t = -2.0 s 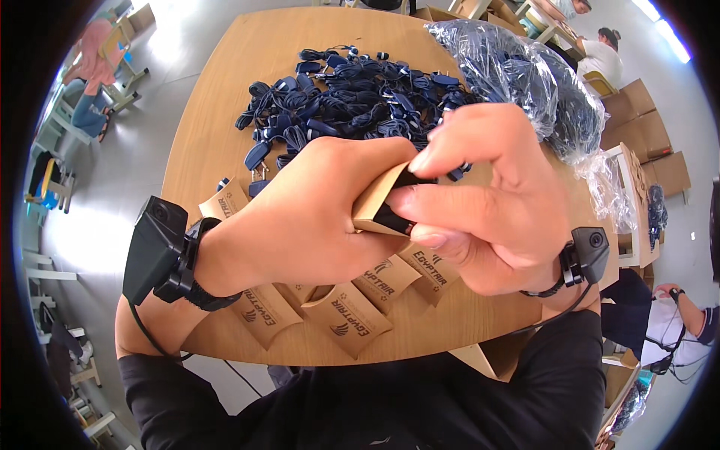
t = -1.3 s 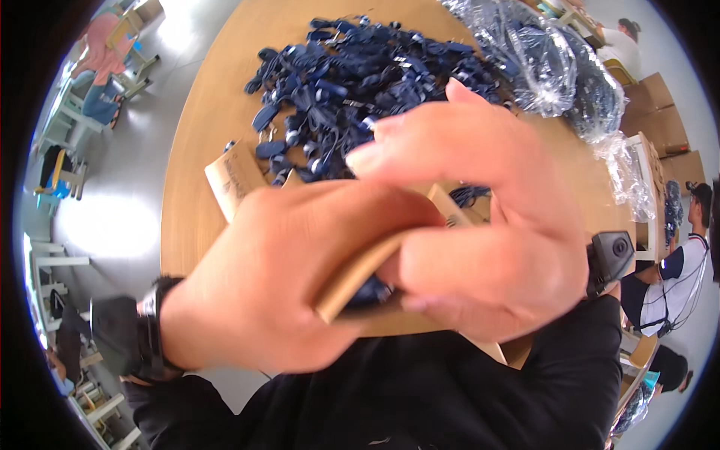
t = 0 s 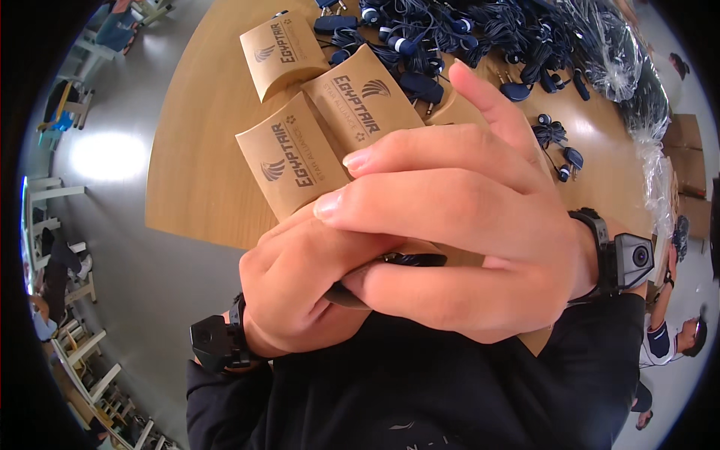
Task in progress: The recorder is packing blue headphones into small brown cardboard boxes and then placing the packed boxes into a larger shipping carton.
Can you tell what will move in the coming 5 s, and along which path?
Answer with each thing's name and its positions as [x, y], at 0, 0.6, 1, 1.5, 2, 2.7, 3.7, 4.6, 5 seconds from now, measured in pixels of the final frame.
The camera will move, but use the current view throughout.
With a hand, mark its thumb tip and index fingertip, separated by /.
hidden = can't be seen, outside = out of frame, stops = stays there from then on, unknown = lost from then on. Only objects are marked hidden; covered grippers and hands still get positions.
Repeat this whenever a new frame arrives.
small brown cardboard pillow box: [377, 270] [354, 268] [363, 257] [351, 217] [372, 212] [382, 204] [453, 304] [540, 185] [481, 135]
small brown cardboard pillow box: [526, 142] [526, 142] [526, 142] [526, 142] [526, 142] [526, 142] [526, 142] [526, 142] [463, 134]
left hand: [397, 256]/[388, 222] [405, 279]/[373, 211] [362, 253]/[384, 218] [343, 215]/[358, 184] [393, 238]/[340, 172] [372, 215]/[369, 212] [437, 339]/[413, 342] [174, 152]/[167, 119] [178, 133]/[177, 109]
right hand: [369, 245]/[373, 260] [411, 239]/[418, 249] [413, 253]/[409, 222] [415, 206]/[408, 190] [422, 210]/[419, 191] [431, 205]/[430, 202] [468, 317]/[405, 250] [551, 182]/[506, 123] [526, 190]/[447, 144]

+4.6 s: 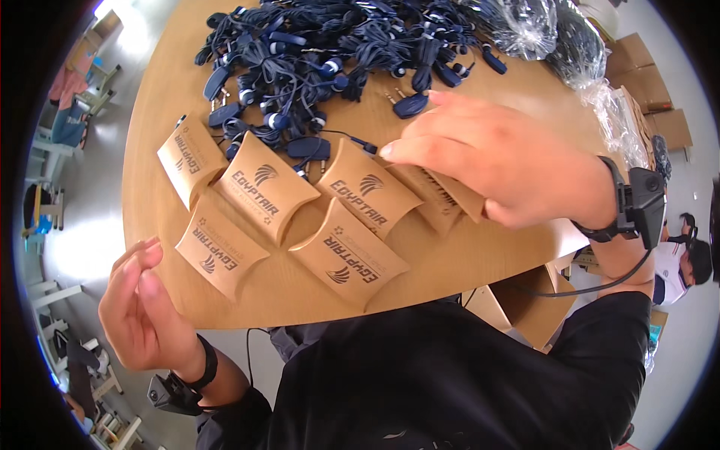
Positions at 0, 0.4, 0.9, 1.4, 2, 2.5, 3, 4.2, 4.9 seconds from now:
small brown cardboard pillow box: [459, 193] [372, 175] [397, 200] [620, 294] [551, 266] hidden hidden hidden hidden
small brown cardboard pillow box: [433, 200] [358, 181] [379, 215] [606, 296] [543, 266] hidden hidden hidden hidden
small brown cardboard pillow box: [369, 189] [344, 188] [367, 217] [592, 291] [529, 269] hidden hidden hidden hidden
large cardboard shipping carton: [521, 306] [521, 306] [521, 306] [521, 306] [521, 306] [521, 306] [504, 279] [487, 279] [499, 299]
left hand: [141, 278]/[126, 256] [139, 258]/[130, 241] [146, 259]/[136, 243] [110, 265]/[114, 249] [121, 236]/[122, 232] [115, 234]/[124, 220] [117, 220]/[122, 219] [127, 206]/[132, 208] [150, 226]/[150, 222]
right hand: [476, 181]/[397, 151] [441, 206]/[337, 203] [429, 207]/[343, 203] [612, 280]/[612, 271] [545, 284]/[560, 259] [575, 209]/[578, 201] [492, 300]/[508, 283] [448, 315]/[455, 311] [633, 287]/[625, 253]

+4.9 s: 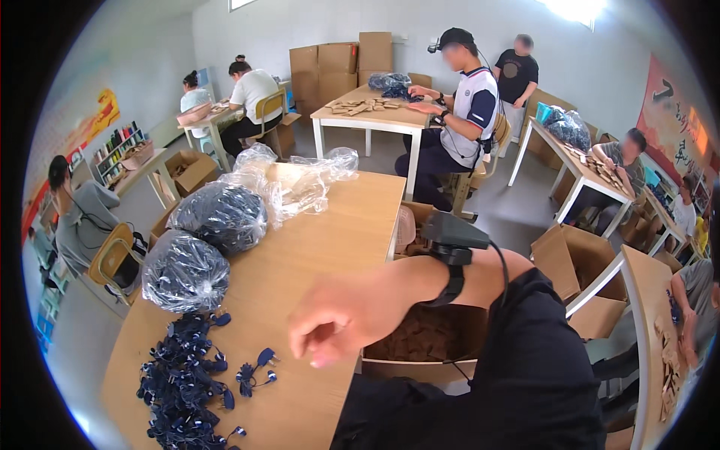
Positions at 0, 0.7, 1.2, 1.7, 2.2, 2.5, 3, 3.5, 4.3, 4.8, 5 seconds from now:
small brown cardboard pillow box: hidden hidden outside outside outside hidden hidden hidden [392, 334] [421, 326] [421, 322]
small brown cardboard pillow box: outside outside outside outside outside outside hidden hidden [385, 341] [416, 331] [417, 325]
small brown cardboard pillow box: outside outside outside outside outside outside outside outside [378, 348] [411, 335] [413, 328]
right hand: [321, 365]/[305, 356] outside outside outside outside outside outside outside [411, 355]/[365, 333] [428, 346]/[408, 324] [427, 337]/[412, 317]

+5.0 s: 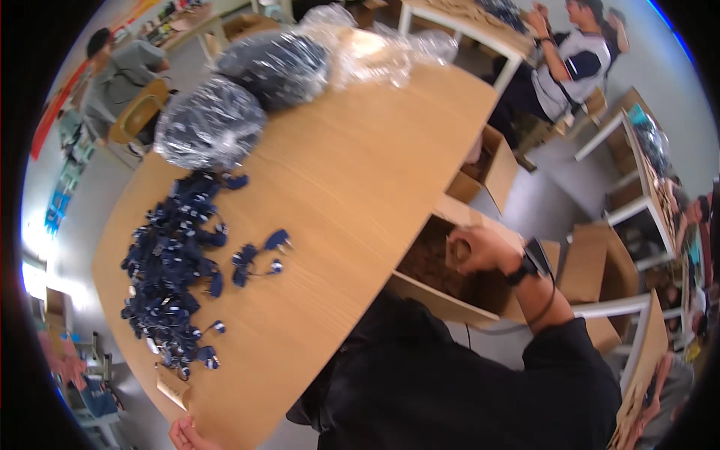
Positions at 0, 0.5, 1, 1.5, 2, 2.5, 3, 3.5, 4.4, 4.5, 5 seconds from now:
small brown cardboard pillow box: [173, 388] [173, 388] [173, 388] [173, 388] [177, 392] [143, 334] [448, 271] hidden hidden hidden hidden
pink perforated plastic basket: [475, 150] [475, 150] [475, 150] [475, 150] [475, 150] [475, 150] [475, 150] [475, 150] [447, 136] [441, 133] [425, 118]
left hand: [179, 420]/[182, 419] [178, 422]/[182, 417] [178, 421]/[184, 418] [188, 415]/[191, 412] [203, 430]/[200, 428] [208, 440]/[206, 437] [171, 408]/[172, 405] [218, 365]/[211, 357] [374, 263]/[374, 217] [370, 256]/[374, 219] unknown
right hand: [461, 270]/[455, 242] [460, 243]/[465, 225] [453, 229]/[459, 223] [456, 333]/[430, 318] [190, 385]/[168, 376] [185, 316]/[108, 296] [455, 288]/[442, 267] [479, 238]/[477, 227] [459, 161]/[460, 164] [454, 161]/[453, 164] [426, 145]/[422, 151]

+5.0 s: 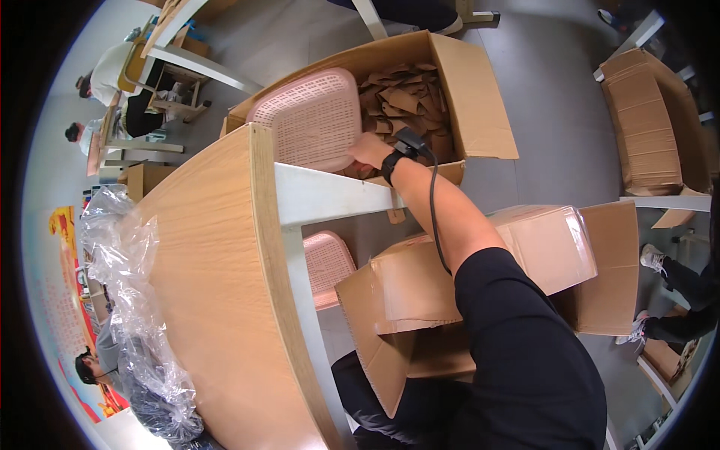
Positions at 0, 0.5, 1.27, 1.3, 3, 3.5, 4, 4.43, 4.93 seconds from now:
pink perforated plastic basket: [307, 121] [293, 140] [311, 129] [321, 125] [357, 71] [353, 77] [357, 90] [356, 90] [366, 86]
right hand: [343, 148]/[347, 154] [335, 172]/[339, 174] [355, 127]/[358, 126] [363, 123]/[365, 123] [398, 75]/[374, 52] [385, 79]/[359, 59] [400, 100]/[379, 63] [392, 98]/[385, 74] [379, 92]/[371, 65]

